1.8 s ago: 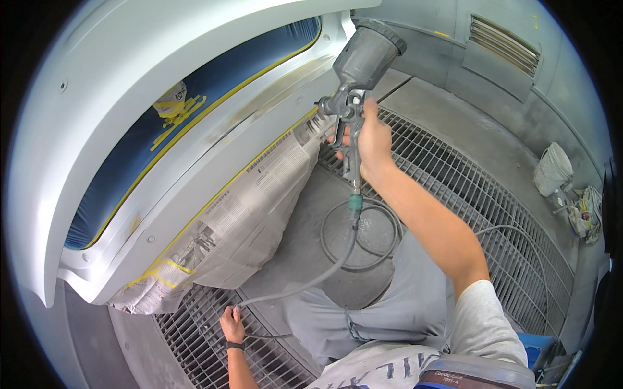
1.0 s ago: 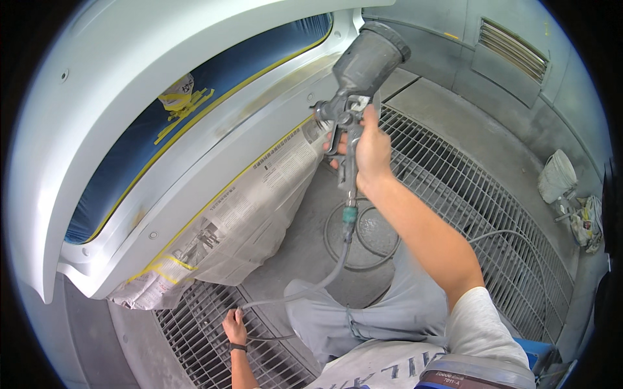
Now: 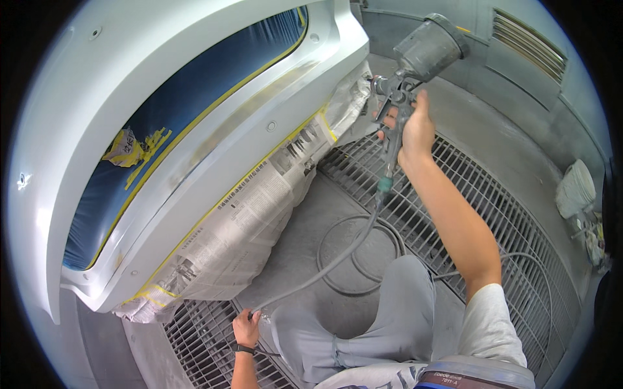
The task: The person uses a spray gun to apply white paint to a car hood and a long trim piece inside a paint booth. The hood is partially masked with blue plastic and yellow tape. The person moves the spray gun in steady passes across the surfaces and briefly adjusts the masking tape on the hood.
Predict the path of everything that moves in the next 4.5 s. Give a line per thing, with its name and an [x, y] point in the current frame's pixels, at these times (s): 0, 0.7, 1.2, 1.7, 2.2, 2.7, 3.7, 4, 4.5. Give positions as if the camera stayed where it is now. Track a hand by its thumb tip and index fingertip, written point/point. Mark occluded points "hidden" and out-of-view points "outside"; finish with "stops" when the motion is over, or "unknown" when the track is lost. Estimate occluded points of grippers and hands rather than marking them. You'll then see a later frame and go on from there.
gray spray gun with paint cup: [404, 83] [372, 67] [355, 60] [343, 56] [302, 89] [198, 183] [347, 62] [372, 51] [306, 95]
gray air hose: [333, 265] [241, 315] [209, 315] [201, 293] [184, 314] [163, 353] [215, 321] [231, 297] [213, 341]
left hand: [260, 312]/[252, 311] [187, 368]/[187, 378] [163, 373]/[164, 382] [160, 369]/[162, 381] [151, 373]/[153, 382] [141, 384]/outside [174, 379]/[176, 384] [184, 369]/[184, 376] [167, 386]/outside
right hand: [423, 91]/[391, 99] [364, 72]/[341, 88] [340, 67]/[321, 83] [332, 58]/[318, 75] [288, 96]/[276, 115] [180, 203]/[174, 215] [337, 67]/[321, 88] [360, 52]/[346, 70] [299, 109]/[278, 128]

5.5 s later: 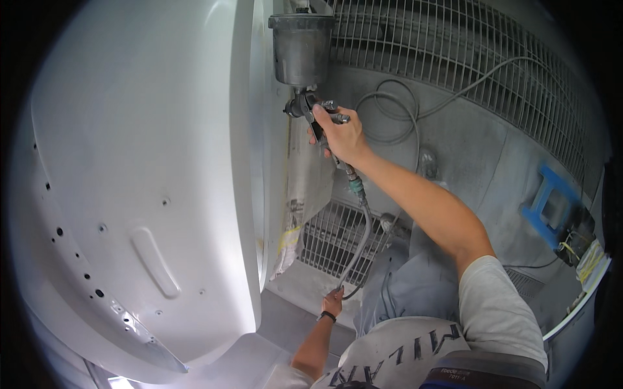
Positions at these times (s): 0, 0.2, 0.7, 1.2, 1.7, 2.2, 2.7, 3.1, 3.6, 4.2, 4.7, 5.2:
gray spray gun with paint cup: [302, 92] [301, 40] outside [316, 160] [288, 191] [281, 221] [277, 280] [279, 271] [271, 256] [276, 269] [284, 260] [296, 237]
gray air hose: [363, 243] [362, 221] [356, 172] [357, 252] [314, 263] [311, 273] [313, 293] [307, 290] [300, 288] [314, 294] [321, 293] [323, 272]
left hand: [342, 289]/[340, 294] [345, 273]/[343, 280] [349, 251]/[349, 258] [326, 291]/[326, 291] [313, 307]/[316, 307] [307, 309]/[310, 310] [293, 312]/[292, 311] [295, 313]/[295, 311] [300, 314]/[301, 313] [302, 315]/[302, 313] [302, 315]/[301, 313] [307, 307]/[306, 307]
right hand: [314, 107]/[312, 122] [313, 51]/[310, 69] outside/[309, 9] [328, 169]/[323, 173] [291, 202]/[289, 204] [284, 230]/[285, 231] [284, 288]/[284, 288] [283, 280]/[283, 280] [273, 265]/[274, 262] [283, 276]/[283, 278] [291, 272]/[295, 264] [300, 251]/[303, 238]

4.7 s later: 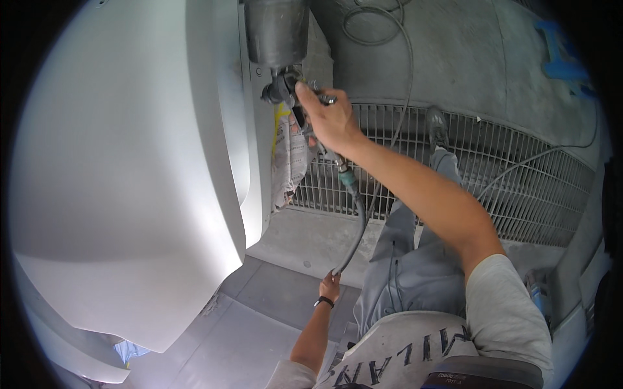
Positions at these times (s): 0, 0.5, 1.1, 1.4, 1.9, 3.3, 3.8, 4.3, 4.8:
gray spray gun with paint cup: [281, 78] [293, 12] [299, 18] [339, 6] outside hidden hidden hidden hidden
gray air hose: [360, 233] [356, 192] [372, 193] [383, 196] [426, 164] [473, 18] [472, 2] [469, 68] [450, 57]
left hand: [339, 273]/[336, 272] [345, 253]/[342, 256] [348, 251]/[345, 252] [353, 249]/[348, 251] [372, 202]/[366, 200] [428, 49]/[413, 65] [425, 24]/[413, 36] [445, 97]/[430, 101] [438, 80]/[422, 80]
right hand: [298, 84]/[306, 105] [305, 20]/[308, 38] [318, 21]/[318, 47] [352, 17]/[348, 35] outside unknown

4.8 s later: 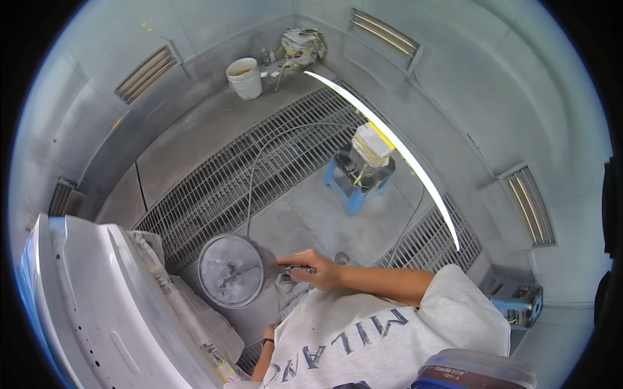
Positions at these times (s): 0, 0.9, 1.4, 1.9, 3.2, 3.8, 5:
gray spray gun with paint cup: [251, 271] [409, 156] [382, 120] [362, 89] [338, 95] [341, 97] [337, 79]
gray air hose: [279, 301] [328, 256] [311, 231] [291, 192] [268, 156] [270, 159] [277, 153]
left hand: [279, 324]/[275, 325] [277, 266]/[271, 269] [258, 229]/[254, 233] [239, 186]/[235, 188] [248, 125]/[241, 128] stops
right hand: [292, 274]/[276, 262] [422, 168]/[403, 165] [390, 124]/[388, 130] [369, 91]/[366, 99] [332, 91]/[335, 104] [338, 94]/[339, 106] [337, 78]/[336, 89]

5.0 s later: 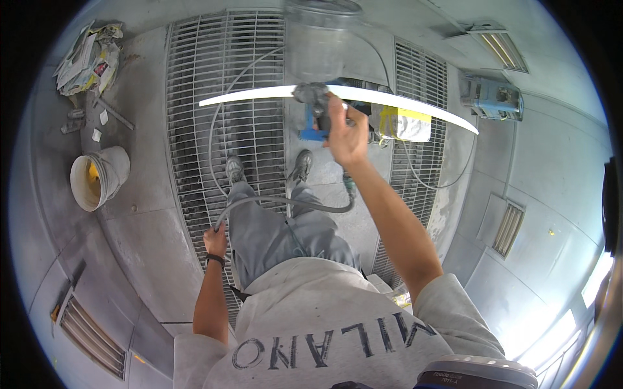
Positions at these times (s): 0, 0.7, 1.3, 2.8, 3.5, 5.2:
gray spray gun with paint cup: [315, 88] [332, 128] [416, 151] [249, 188] [177, 156] [305, 20]
gray air hose: [282, 199] [275, 198] [289, 197] [160, 133] [216, 54] [364, 40]
left hand: [223, 221]/[220, 231] [221, 214]/[216, 224] [227, 203]/[219, 211] [135, 68]/[129, 67] [258, 2]/outside [414, 66]/[418, 65]
right hand: [333, 99]/[325, 103] [347, 146]/[338, 136] [419, 169]/[409, 158] [193, 162]/[219, 167] [174, 102]/[189, 110] outside/[313, 20]

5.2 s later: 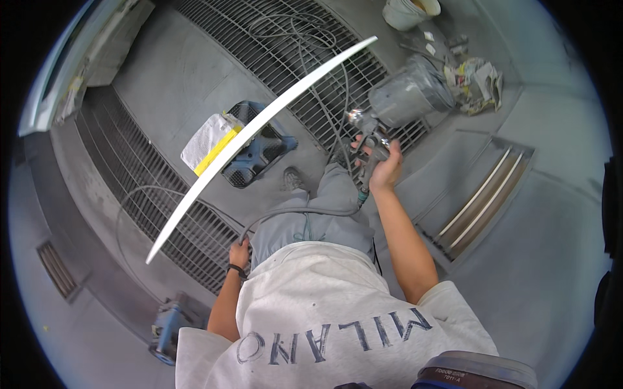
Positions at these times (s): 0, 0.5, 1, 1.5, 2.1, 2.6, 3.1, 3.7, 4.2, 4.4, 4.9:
gray spray gun with paint cup: [378, 117] [365, 117] [338, 122] [381, 94] [323, 130] [399, 87] [322, 72] [381, 38] [276, 60] [349, 12] outside
gray air hose: [300, 210] [254, 204] [251, 211] [265, 186] [266, 213] [282, 187] [280, 191] [344, 167] [362, 175] [354, 137] [396, 97]
left hand: [247, 237]/[245, 246] [223, 248]/[220, 255] [224, 253]/[215, 253] [230, 228]/[226, 238] [229, 242]/[227, 245] [246, 218]/[239, 228] [261, 213]/[253, 217] [298, 179]/[289, 185] [314, 175]/[307, 185] [326, 159]/[320, 170] [369, 120]/[361, 133]
right hand: [396, 139]/[370, 130] [376, 135]/[354, 123] [357, 136]/[335, 134] [391, 109]/[372, 101] [352, 141]/[330, 138] [405, 99]/[386, 97] [350, 88]/[331, 92] [394, 45]/[383, 54] [303, 59]/[306, 74] [369, 11]/[361, 31] outside

